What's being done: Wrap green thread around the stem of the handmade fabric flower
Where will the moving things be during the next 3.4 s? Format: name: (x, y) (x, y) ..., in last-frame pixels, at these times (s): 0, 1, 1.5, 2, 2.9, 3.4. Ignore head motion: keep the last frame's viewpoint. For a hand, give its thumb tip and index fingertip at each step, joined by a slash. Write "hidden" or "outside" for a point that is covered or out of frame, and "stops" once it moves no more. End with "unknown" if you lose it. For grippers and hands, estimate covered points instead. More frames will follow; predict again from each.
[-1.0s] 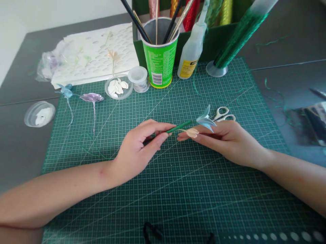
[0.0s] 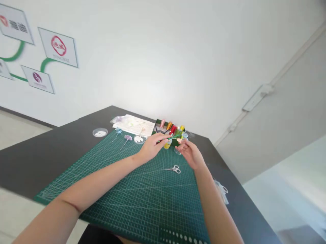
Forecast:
blue and peach fabric flower with green stem: (178, 138) (249, 135) (228, 154) (230, 128) (270, 136) (211, 97)
left hand: (168, 140)/(173, 137) (214, 147)/(226, 136) (200, 146)/(207, 148) (202, 135)/(211, 140) (232, 142)/(250, 144) (191, 115)/(200, 110)
right hand: (184, 139)/(180, 146) (227, 158)/(208, 152) unknown

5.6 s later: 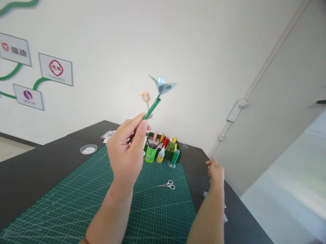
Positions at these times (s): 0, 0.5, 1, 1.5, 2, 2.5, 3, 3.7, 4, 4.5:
blue and peach fabric flower with green stem: (155, 104) (158, 106) (174, 113) (174, 113) (193, 128) (200, 134) (198, 149) (201, 193) (205, 202) (224, 205)
thin green thread: hidden hidden hidden hidden hidden hidden hidden (199, 171) (200, 171) (206, 172)
left hand: (143, 121)/(148, 114) (148, 122)/(152, 116) (163, 128)/(168, 121) (161, 128)/(168, 121) (176, 137)/(185, 132) (184, 142)/(191, 139) (180, 151)/(180, 155) (179, 183)/(179, 187) (183, 189)/(183, 192) (196, 189)/(194, 192)
right hand: (207, 156)/(208, 157) (211, 149)/(208, 147) (172, 142)/(169, 154) (172, 151)/(172, 152) (203, 145)/(194, 139) (194, 146)/(187, 140) (199, 167)/(190, 168) (214, 164)/(213, 160) (214, 160)/(211, 156) (213, 155)/(207, 152)

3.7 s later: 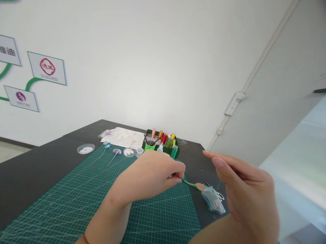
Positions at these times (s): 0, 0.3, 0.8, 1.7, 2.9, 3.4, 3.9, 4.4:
blue and peach fabric flower with green stem: (197, 187) (200, 195) (218, 197) (201, 185) (200, 141) (190, 133) (186, 155) (194, 182)
thin green thread: (194, 165) (195, 165) (201, 166) (193, 157) hidden hidden hidden (194, 158)
left hand: (175, 178)/(174, 182) (179, 184)/(178, 187) (190, 184)/(188, 186) (180, 174)/(183, 177) (182, 146)/(190, 143) (173, 139)/(180, 135) (172, 154)/(177, 157) (176, 176)/(182, 180)
right hand: (209, 157)/(207, 154) (209, 153)/(206, 150) (208, 149)/(203, 146) (210, 146)/(203, 141) (193, 152)/(182, 136) (176, 148)/(172, 140) (204, 154)/(194, 154) (211, 147)/(206, 145)

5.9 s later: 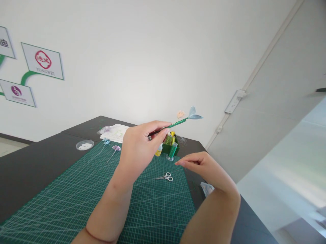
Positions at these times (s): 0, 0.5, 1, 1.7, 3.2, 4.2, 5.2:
blue and peach fabric flower with green stem: (181, 121) (182, 125) (190, 126) (193, 127) (210, 192) (189, 137) (204, 162)
thin green thread: hidden (176, 163) (196, 158) (178, 137) (198, 160) hidden hidden
left hand: (164, 130)/(170, 126) (167, 131)/(172, 128) (172, 133)/(178, 130) (176, 135)/(182, 131) (186, 180)/(183, 182) (172, 142)/(175, 141) (181, 160)/(187, 165)
right hand: (177, 162)/(174, 167) (189, 191)/(182, 193) (230, 140)/(232, 134) (185, 144)/(176, 141) (208, 141)/(202, 139) (213, 139)/(211, 142) (207, 145)/(204, 153)

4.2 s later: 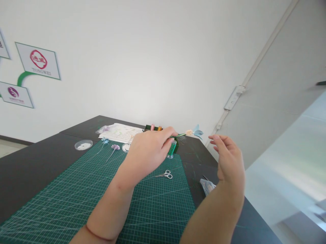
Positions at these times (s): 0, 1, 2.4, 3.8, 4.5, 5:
blue and peach fabric flower with green stem: (187, 134) (202, 158) (183, 150) (186, 160) (191, 172) (190, 171)
thin green thread: hidden hidden (189, 149) (197, 166) (198, 147) (208, 165)
left hand: (171, 139)/(173, 138) (179, 157)/(185, 161) (169, 151)/(173, 155) (174, 158)/(172, 166) (175, 168)/(173, 172) (175, 167)/(170, 174)
right hand: (212, 135)/(210, 139) (206, 142)/(203, 150) (192, 155)/(184, 151) (196, 173)/(187, 168) (198, 150)/(192, 148) (203, 168)/(199, 165)

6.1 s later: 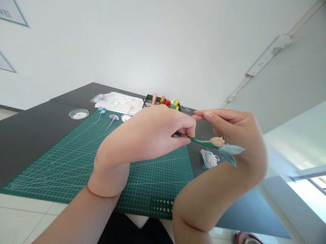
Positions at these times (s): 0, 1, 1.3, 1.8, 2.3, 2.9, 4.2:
blue and peach fabric flower with green stem: (211, 144) (198, 90) (201, 81) (183, 101) (179, 145) (187, 150) (191, 149)
left hand: (182, 137)/(184, 144) (180, 97)/(186, 92) (181, 92)/(189, 86) (167, 103)/(172, 103) (161, 140)/(165, 146) (167, 146)/(167, 152) (166, 141)/(171, 147)
right hand: (200, 113)/(196, 116) (193, 99)/(185, 98) (164, 110)/(164, 93) (177, 110)/(170, 124) (208, 125)/(186, 134) (218, 95)/(199, 97) (204, 96)/(188, 98)

